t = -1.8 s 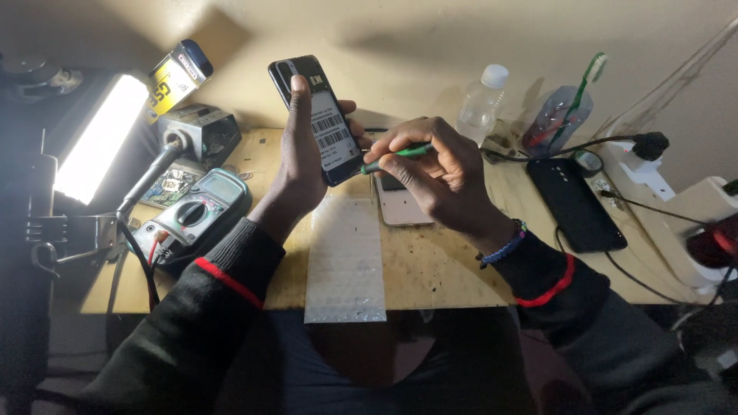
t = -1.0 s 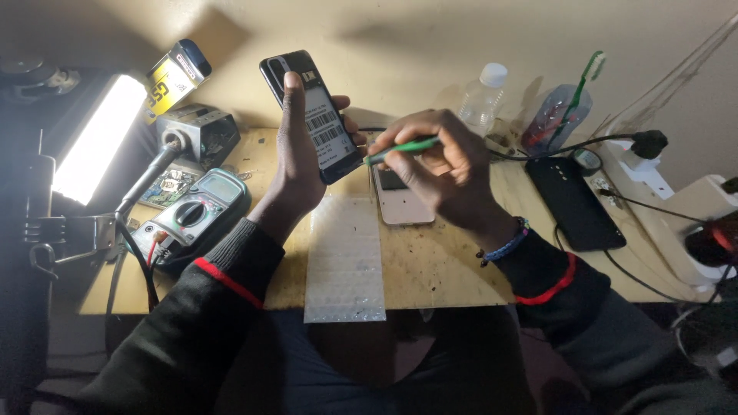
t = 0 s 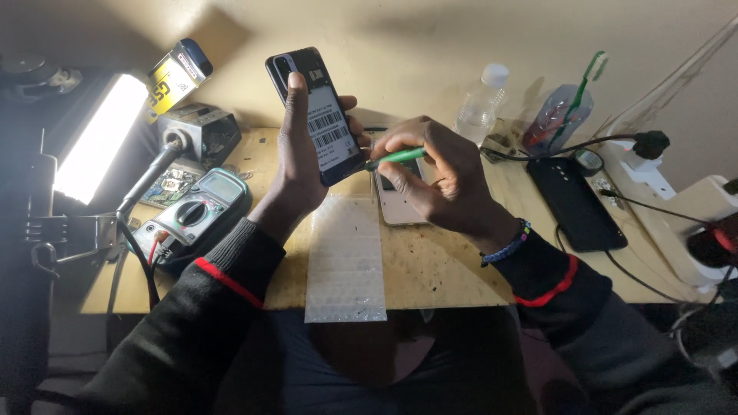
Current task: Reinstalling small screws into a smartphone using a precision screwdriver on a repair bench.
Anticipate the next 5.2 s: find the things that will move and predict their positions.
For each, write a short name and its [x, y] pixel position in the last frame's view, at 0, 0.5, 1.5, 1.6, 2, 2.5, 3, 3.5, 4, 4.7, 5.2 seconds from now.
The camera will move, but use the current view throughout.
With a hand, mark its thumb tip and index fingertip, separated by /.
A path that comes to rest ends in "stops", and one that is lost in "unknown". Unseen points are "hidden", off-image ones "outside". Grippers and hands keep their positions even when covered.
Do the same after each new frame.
dark smartphone with exposed barcode-labelled battery: [318, 116] [313, 112] [313, 115] [314, 115] [313, 115] [314, 115] [313, 116] [315, 117] [327, 121] [339, 127] [338, 129]
green precision screwdriver: [394, 158] [392, 160] [388, 161] [390, 160] [390, 155] [439, 135] [445, 143] [438, 152] [443, 132] [439, 126] [437, 126]
left hand: [293, 80]/[354, 103] [290, 76]/[347, 99] [287, 81]/[346, 100] [290, 80]/[348, 101] [290, 80]/[346, 101] [289, 77]/[346, 100] [287, 76]/[346, 101] [291, 77]/[349, 102] [354, 118]/[364, 113] [376, 147]/[379, 124] [375, 150]/[376, 125]
right hand: [381, 164]/[387, 155] [382, 164]/[379, 159] [383, 170]/[372, 153] [376, 156]/[380, 150] [386, 168]/[376, 149] [414, 148]/[426, 143] [435, 150]/[442, 142] [428, 164]/[434, 153] [436, 131]/[448, 118] [436, 121]/[453, 116] [431, 122]/[447, 119]

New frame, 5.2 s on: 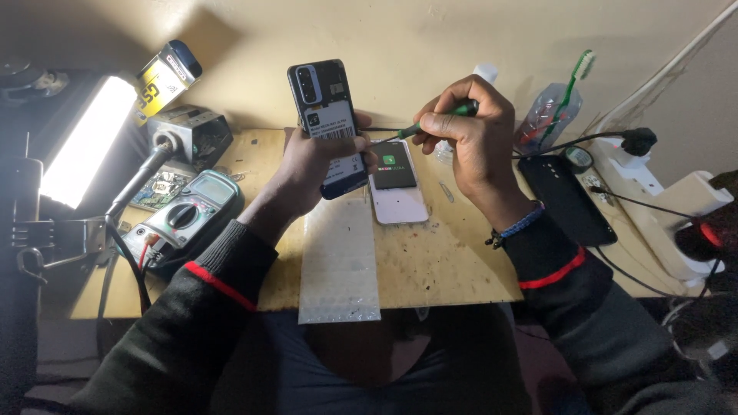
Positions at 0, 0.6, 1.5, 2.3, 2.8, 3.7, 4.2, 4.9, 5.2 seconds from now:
dark smartphone with exposed barcode-labelled battery: [329, 128] [327, 128] [317, 123] [313, 120] [312, 120] [309, 119] [303, 116] [304, 118] [321, 125]
green precision screwdriver: [427, 124] [424, 124] [416, 146] [400, 153] [395, 149] [388, 147] [424, 145] [424, 148] [426, 121]
left hand: [366, 149]/[367, 124] [364, 144]/[366, 122] [329, 96]/[354, 113] [308, 89]/[346, 107] [307, 88]/[346, 105] [305, 86]/[342, 102] [298, 82]/[333, 101] [327, 105]/[336, 106] [357, 143]/[356, 120]
right hand: [421, 120]/[437, 117] [419, 121]/[438, 116] [387, 149]/[400, 150] [378, 151]/[377, 151] [381, 150]/[374, 140] [372, 163]/[372, 123] [409, 151]/[419, 147] [413, 152]/[419, 151] [421, 119]/[435, 117]

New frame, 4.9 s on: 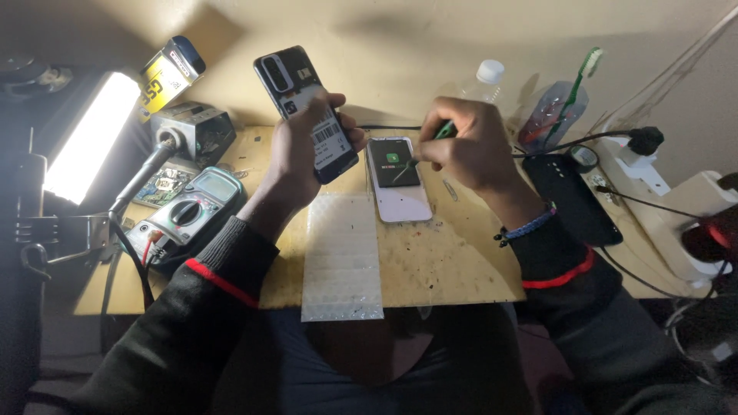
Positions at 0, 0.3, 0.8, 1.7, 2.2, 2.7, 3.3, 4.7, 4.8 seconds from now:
dark smartphone with exposed barcode-labelled battery: [308, 115] [325, 122] [330, 121] [328, 121] [327, 121] [327, 121] [313, 117] stops
green precision screwdriver: [429, 145] [432, 118] [429, 117] [424, 119] [422, 120] [422, 122] [429, 129] stops
left hand: [331, 102]/[340, 103] [361, 140]/[360, 117] [370, 140]/[371, 116] [368, 142]/[367, 116] [368, 143]/[365, 115] [366, 144]/[366, 118] [332, 95]/[347, 107] [313, 83]/[344, 99] [313, 84]/[344, 99]
right hand: [418, 150]/[423, 149] [426, 116]/[440, 115] [426, 114]/[438, 111] [422, 116]/[432, 116] [421, 123]/[432, 119] [418, 125]/[433, 120] [418, 131]/[432, 129] [411, 138]/[424, 132] [409, 139]/[423, 132]

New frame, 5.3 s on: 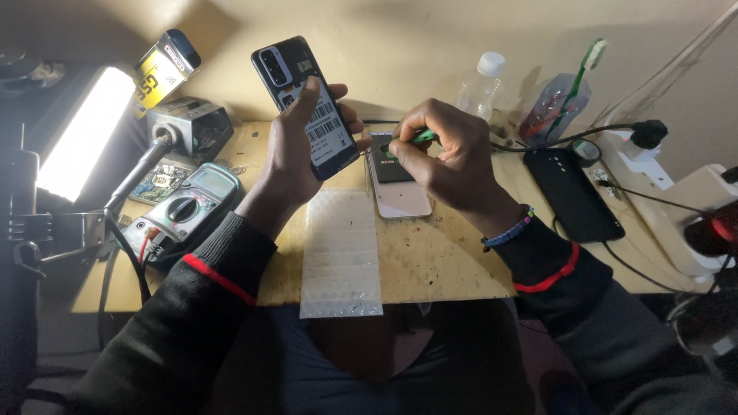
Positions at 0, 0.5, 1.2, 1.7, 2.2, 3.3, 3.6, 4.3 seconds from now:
green precision screwdriver: [417, 138] [404, 139] [410, 125] [410, 129] [400, 128] [429, 123] [421, 119] [409, 141]
left hand: [315, 80]/[344, 92] [309, 81]/[340, 91] [301, 80]/[332, 89] [303, 81]/[337, 90] [299, 79]/[331, 89] [340, 110]/[349, 101] [343, 116]/[355, 106] [330, 94]/[351, 102]
right hand: [395, 145]/[406, 144] [376, 144]/[385, 123] [390, 123]/[394, 121] [389, 131]/[387, 123] [390, 143]/[390, 118] [421, 123]/[429, 116] [418, 120]/[434, 115] [399, 146]/[418, 137]

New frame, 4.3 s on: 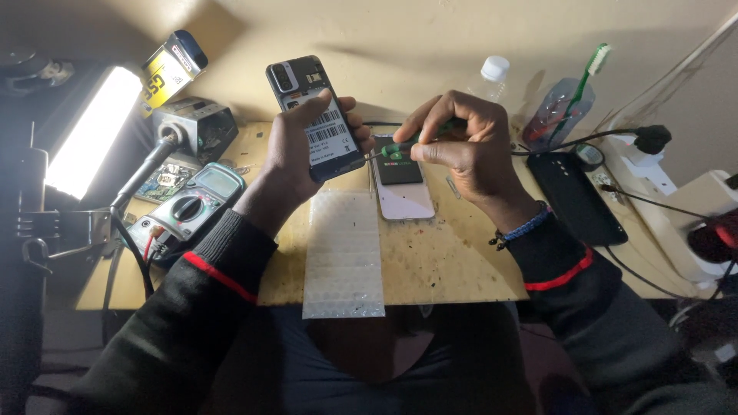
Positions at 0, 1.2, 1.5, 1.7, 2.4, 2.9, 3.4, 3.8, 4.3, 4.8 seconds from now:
green precision screwdriver: [413, 143] [411, 143] [410, 143] [411, 143] [401, 154] [392, 150] [391, 147] [405, 138] [426, 146] [418, 154]
left hand: [334, 96]/[356, 104] [332, 94]/[356, 103] [331, 93]/[356, 103] [328, 93]/[354, 103] [324, 92]/[347, 102] [314, 89]/[340, 101] [315, 87]/[342, 101] [316, 86]/[348, 101] [290, 69]/[341, 95] [271, 69]/[350, 98]
right hand: [403, 148]/[422, 140] [407, 151]/[424, 145] [405, 151]/[422, 148] [407, 155]/[419, 151] [382, 156]/[379, 154] [384, 158]/[377, 143] [381, 158]/[377, 134] [383, 137]/[401, 130] [420, 160]/[424, 146] [416, 167]/[418, 153]

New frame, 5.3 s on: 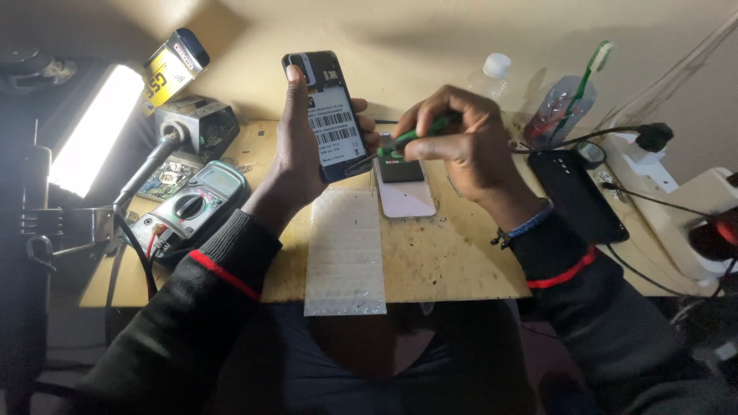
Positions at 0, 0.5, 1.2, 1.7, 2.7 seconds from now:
green precision screwdriver: [405, 141] [393, 149] [391, 149] [389, 151] [388, 161]
right hand: [409, 153]/[423, 135] [390, 165]/[406, 151] [388, 166]/[403, 152] [389, 168]/[400, 157] [370, 158]/[370, 153]

